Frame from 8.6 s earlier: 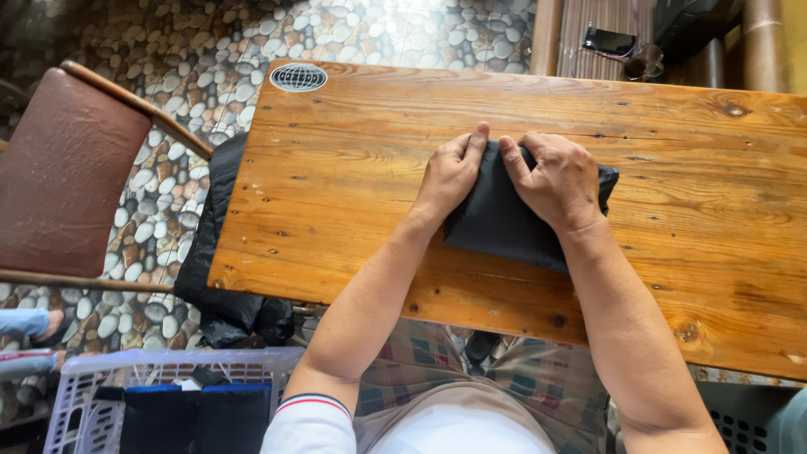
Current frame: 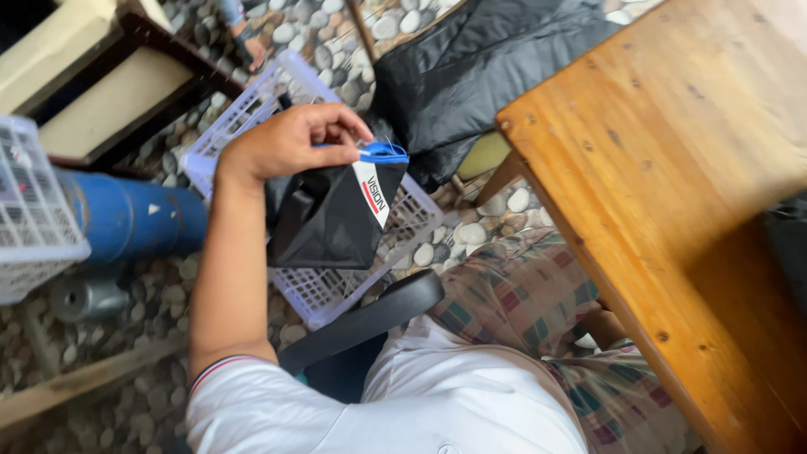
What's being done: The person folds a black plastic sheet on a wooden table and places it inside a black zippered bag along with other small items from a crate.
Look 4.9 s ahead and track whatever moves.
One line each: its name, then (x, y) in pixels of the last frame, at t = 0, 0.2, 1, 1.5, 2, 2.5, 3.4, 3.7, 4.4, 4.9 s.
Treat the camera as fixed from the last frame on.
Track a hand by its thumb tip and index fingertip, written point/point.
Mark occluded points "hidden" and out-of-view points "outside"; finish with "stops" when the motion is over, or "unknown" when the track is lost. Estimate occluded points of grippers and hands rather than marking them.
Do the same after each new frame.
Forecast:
black VISION pouch with blue zipper: (338, 208) (408, 227) outside outside outside outside stops
left hand: (360, 160)/(372, 140) (371, 160)/(386, 133) outside outside outside outside outside outside outside outside

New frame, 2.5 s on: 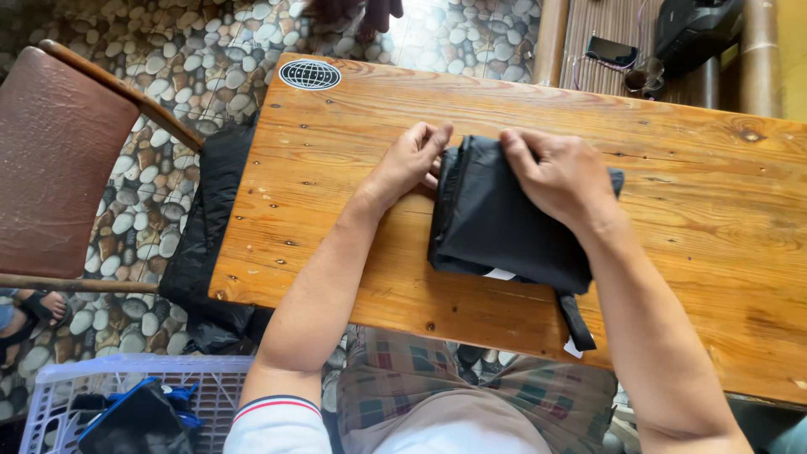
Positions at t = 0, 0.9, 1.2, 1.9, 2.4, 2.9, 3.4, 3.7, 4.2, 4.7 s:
folded black plastic sheet: (520, 211) (589, 188) (587, 193) (549, 155) (547, 150) (538, 148) (526, 123) stops
left hand: (450, 134)/(448, 148) (547, 163)/(535, 119) (558, 163)/(543, 152) (509, 130)/(495, 125) (497, 122)/(476, 128) (474, 107)/(462, 132) (454, 92)/(445, 116) (460, 96)/(447, 117) (466, 102)/(446, 124) (468, 104)/(447, 123)
right hand: (514, 143)/(506, 146) (577, 123)/(588, 134) (586, 149)/(580, 133) (583, 173)/(603, 142) (581, 164)/(605, 146) (595, 173)/(625, 118) (578, 161)/(613, 136) (573, 160)/(590, 141) (573, 162)/(579, 147) (584, 154)/(570, 146)

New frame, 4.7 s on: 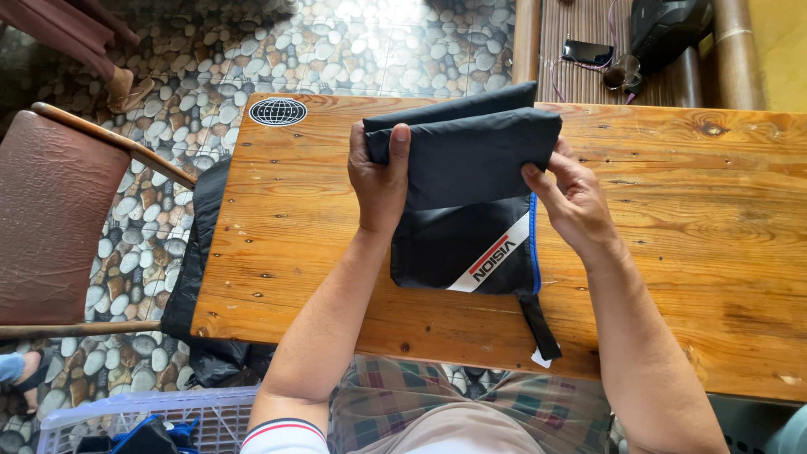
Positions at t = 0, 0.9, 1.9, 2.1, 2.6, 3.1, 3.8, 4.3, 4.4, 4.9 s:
folded black plastic sheet: (464, 149) (514, 215) (523, 225) (527, 220) (527, 232) (626, 210) (663, 241) (656, 224) (653, 220) (656, 206)
black VISION pouch with blue zipper: (463, 240) (463, 240) (463, 240) (463, 240) (463, 240) (463, 240) (467, 237) (499, 212) stops
left hand: (407, 133)/(393, 151) (492, 182)/(467, 191) (490, 185)/(481, 190) (504, 200)/(481, 164) (516, 218)/(501, 192) (507, 196)/(495, 183) (532, 202)/(519, 190) (537, 154)/(526, 147) (538, 151)/(530, 144) (547, 153)/(542, 144)
right hand: (524, 170)/(512, 163) (498, 193)/(517, 147) (504, 199)/(514, 165) (511, 193)/(526, 163) (524, 204)/(534, 176) (640, 160)/(661, 167) (666, 189)/(695, 209) (686, 189)/(717, 198) (685, 190)/(719, 194) (674, 201)/(732, 195)

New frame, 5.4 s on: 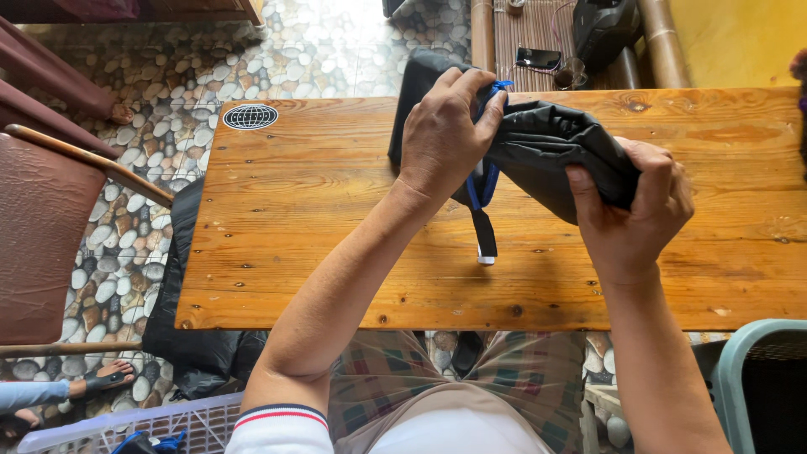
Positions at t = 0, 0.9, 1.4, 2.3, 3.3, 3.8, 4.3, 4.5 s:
folded black plastic sheet: (561, 158) (544, 166) (544, 171) (566, 185) (508, 192) (507, 207) (503, 223) (501, 229)
black VISION pouch with blue zipper: (441, 124) (440, 58) (450, 61) (465, 70) (502, 58) (529, 70) (552, 89) (559, 105)
left hand: (504, 103)/(496, 88) (511, 115)/(515, 91) (503, 114)/(508, 96) (506, 139)/(510, 112) (486, 158)/(464, 113) (504, 183)/(473, 146) (510, 208)/(484, 153) (507, 216)/(485, 148)
right hand: (575, 172)/(620, 163) (516, 158)/(548, 139) (513, 153)/(529, 128) (504, 156)/(523, 131) (558, 147)/(587, 126) (568, 175)/(584, 142) (534, 217)/(547, 176) (541, 220)/(542, 191)

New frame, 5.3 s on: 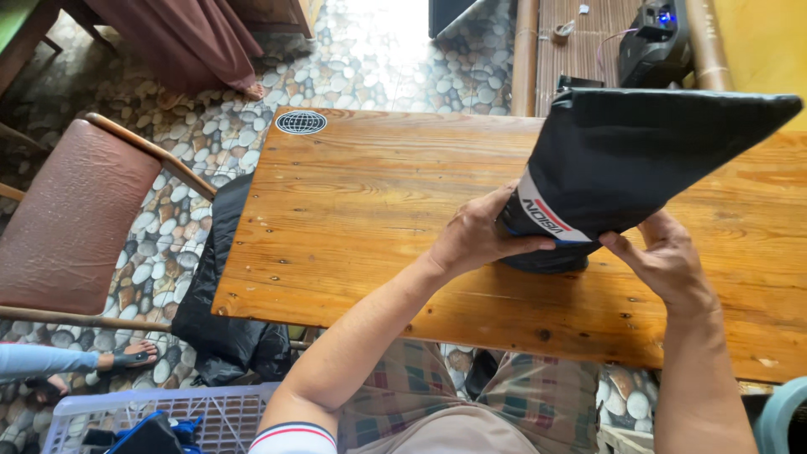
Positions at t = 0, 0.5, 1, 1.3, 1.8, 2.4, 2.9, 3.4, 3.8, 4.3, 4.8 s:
folded black plastic sheet: (545, 259) (545, 259) (545, 259) (540, 263) (554, 223) (533, 185) (549, 187) (544, 187) (561, 197) (549, 199) (565, 200)
black VISION pouch with blue zipper: (620, 161) (602, 155) (616, 177) (592, 178) (518, 103) (456, 88) (485, 103) (482, 110) (523, 126) (500, 146) (510, 138)
left hand: (547, 254)/(535, 189) (530, 252)/(525, 214) (531, 258)/(530, 212) (526, 263)/(520, 221) (515, 193)/(504, 165) (477, 166)/(464, 142) (516, 185)/(494, 163) (512, 181)/(490, 170) (479, 167)/(466, 144) (506, 186)/(471, 166) (491, 185)/(479, 156)
right hand: (607, 241)/(613, 204) (622, 241)/(624, 216) (604, 256)/(614, 215) (572, 280)/(596, 221) (604, 225)/(595, 186) (511, 192)/(526, 171) (522, 184)/(542, 165) (521, 196)/(537, 180) (548, 191)/(564, 183) (530, 199)/(540, 195) (556, 188)/(566, 201)

